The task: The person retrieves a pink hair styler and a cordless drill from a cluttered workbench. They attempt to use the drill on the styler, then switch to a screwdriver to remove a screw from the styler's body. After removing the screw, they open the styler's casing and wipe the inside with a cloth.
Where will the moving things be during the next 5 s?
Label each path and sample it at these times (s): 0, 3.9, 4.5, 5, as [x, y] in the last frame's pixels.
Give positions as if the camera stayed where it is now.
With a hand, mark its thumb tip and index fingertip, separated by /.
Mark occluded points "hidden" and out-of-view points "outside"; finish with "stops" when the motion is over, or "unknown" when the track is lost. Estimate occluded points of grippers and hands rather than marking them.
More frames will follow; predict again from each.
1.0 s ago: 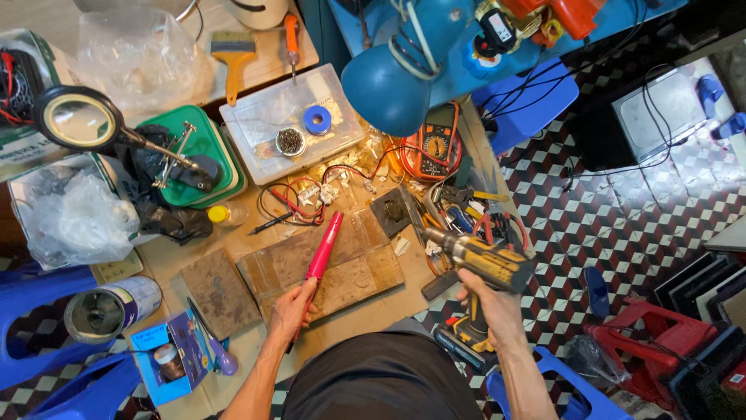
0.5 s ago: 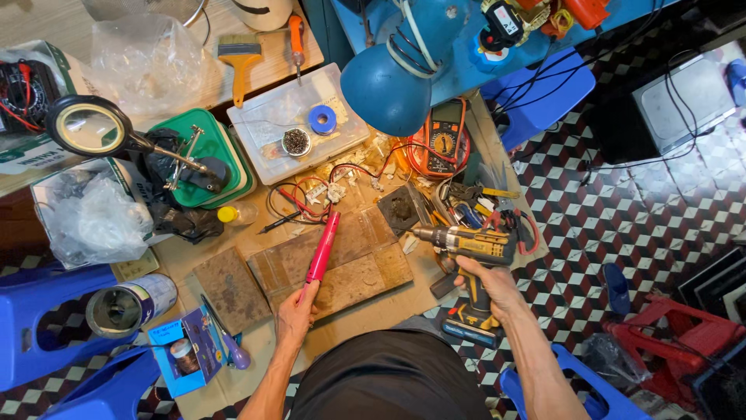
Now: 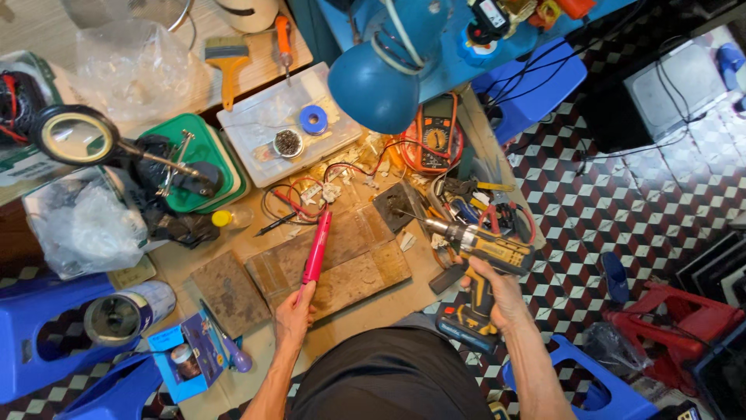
pink hair styler: [310, 273] [287, 263] [317, 305] [314, 306]
yellow and black cordless drill: [481, 266] [366, 224] stops
screwdriver with black and orange handle: hidden hidden [375, 258] [376, 273]
left hand: [309, 284]/[314, 293] [285, 280]/[287, 299] [315, 318]/[310, 328] [312, 312]/[309, 325]
right hand: [473, 261]/[469, 250] outside [383, 260]/[387, 246] [381, 274]/[388, 263]

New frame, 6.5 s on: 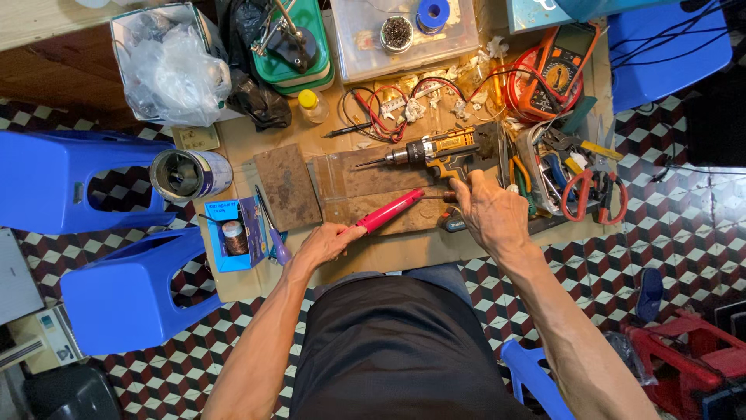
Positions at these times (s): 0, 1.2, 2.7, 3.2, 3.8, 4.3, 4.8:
screwdriver with black and orange handle: [455, 196] [456, 197] [437, 240] [439, 242] [451, 240] [474, 227] [476, 228]
left hand: [363, 230]/[349, 246] [366, 232]/[353, 250] [350, 241]/[338, 226] [359, 242]/[346, 234] [358, 241]/[343, 232] [363, 240]/[348, 232] [367, 237]/[358, 232]
right hand: [460, 193]/[478, 194] [454, 193]/[462, 178] [439, 256]/[448, 241] [441, 260]/[450, 244] [457, 257]/[462, 241] [482, 242]/[485, 225] [482, 243]/[484, 225]

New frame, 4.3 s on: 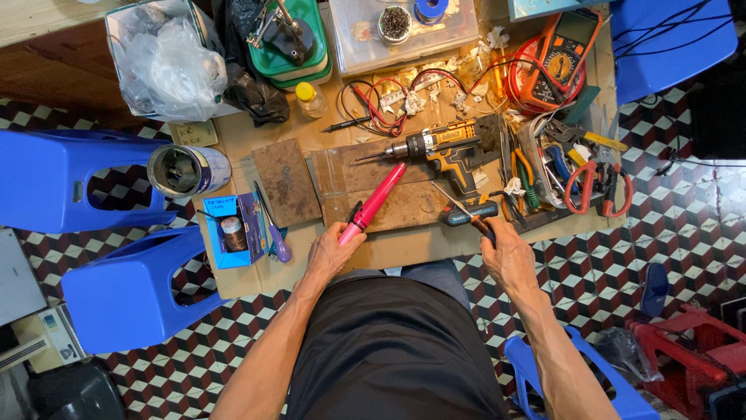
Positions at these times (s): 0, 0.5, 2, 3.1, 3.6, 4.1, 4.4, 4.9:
pink hair styler: [362, 218] [364, 219] [365, 215] [371, 210] [374, 212] [373, 213] [371, 214] [378, 216]
screwdriver with black and orange handle: [476, 220] [478, 222] [414, 246] [426, 240] [427, 243] [432, 244] [434, 246] [425, 240]
left hand: [363, 236]/[349, 228] [368, 233]/[358, 228] [366, 232]/[356, 219] [368, 228]/[355, 209] [369, 230]/[357, 211] [370, 230]/[357, 211] [370, 232]/[357, 213] [377, 234]/[367, 223]
right hand: [484, 236]/[487, 219] [484, 236]/[486, 218] [418, 256]/[420, 242] [404, 234]/[418, 232] [399, 235]/[412, 235] [398, 232]/[409, 229] [397, 231]/[401, 229] [398, 222]/[400, 221]

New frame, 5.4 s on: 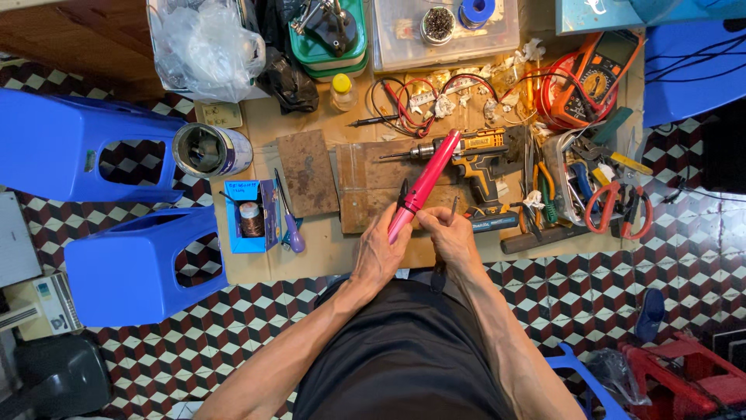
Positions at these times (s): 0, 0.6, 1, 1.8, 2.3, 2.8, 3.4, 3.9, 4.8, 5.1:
pink hair styler: [411, 202] [418, 197] [422, 195] [410, 203] [415, 196] [424, 170] [424, 171] [428, 176] [427, 187] [435, 186]
screwdriver with black and orange handle: [444, 250] [440, 249] [442, 248] [520, 253] [532, 212] [517, 202] [513, 203] [513, 209] [499, 208] [506, 204]
left hand: [409, 228]/[396, 201] [414, 226]/[399, 194] [416, 228]/[401, 195] [409, 210]/[407, 225] [423, 205]/[404, 198] [434, 183]/[412, 173] [437, 181]/[411, 170] [437, 191]/[410, 169] [433, 200]/[407, 182] [440, 199]/[417, 180]
right hand: [422, 213]/[420, 220] [429, 210]/[428, 217] [431, 209]/[431, 219] [497, 244]/[504, 243] [530, 220]/[531, 205] [524, 210]/[517, 195] [523, 210]/[516, 197] [521, 199]/[516, 224] [481, 208]/[487, 204] [485, 205]/[488, 197]

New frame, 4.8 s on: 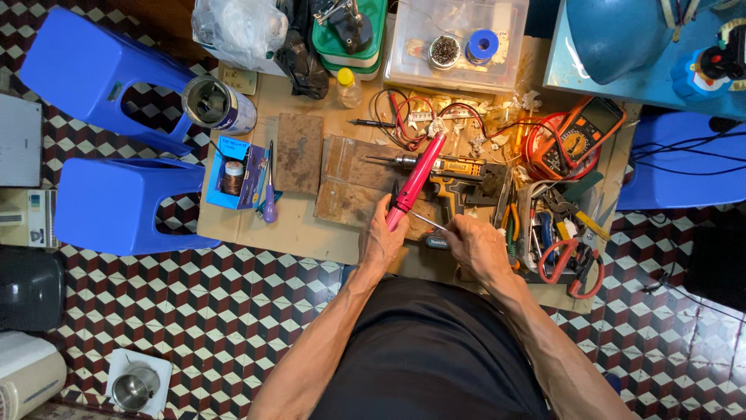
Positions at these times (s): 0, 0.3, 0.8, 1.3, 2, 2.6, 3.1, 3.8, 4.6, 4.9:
pink hair styler: [403, 203] [411, 204] [417, 203] [426, 198] [423, 195] [422, 197] [392, 207] [413, 198] [418, 210] [412, 216]
screwdriver with black and orange handle: [462, 239] [468, 236] [474, 237] [457, 230] [452, 232] [450, 232] [467, 223] [443, 226] [471, 189] [463, 198]
left hand: [405, 216]/[387, 194] [412, 217]/[397, 194] [421, 217]/[402, 196] [430, 215]/[410, 195] [424, 213]/[405, 194] [423, 212]/[403, 194] [380, 211]/[390, 212] [406, 210]/[410, 203] [412, 224]/[408, 214] [427, 201]/[423, 195]
right hand: [444, 234]/[452, 233] [448, 232]/[453, 226] [455, 231]/[460, 226] [435, 204]/[436, 214] [435, 209]/[434, 209] [433, 209]/[432, 211] [449, 206]/[449, 210] [416, 200]/[414, 203] [449, 158]/[446, 158] [435, 174]/[431, 172]

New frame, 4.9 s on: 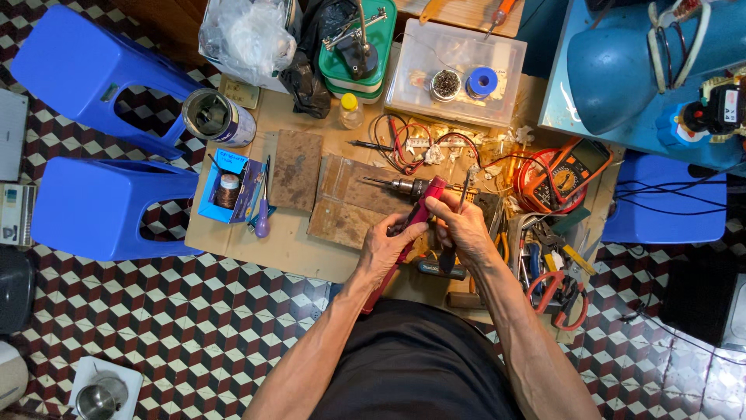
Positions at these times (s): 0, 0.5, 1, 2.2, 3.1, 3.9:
pink hair styler: [406, 240] [402, 254] [367, 262] [403, 250] [375, 200] [438, 174]
screwdriver with black and orange handle: [456, 226] [463, 227] [449, 244] [458, 258] [453, 281] [473, 266]
left hand: [421, 227]/[417, 220] [419, 242]/[417, 240] [381, 254]/[378, 245] [411, 249]/[411, 236] [346, 158]/[365, 158] [446, 189]/[434, 167]
right hand: [430, 202]/[426, 198] [444, 194]/[433, 197] [424, 234]/[426, 225] [428, 224]/[424, 220] [419, 255]/[407, 260] [436, 245]/[461, 215]

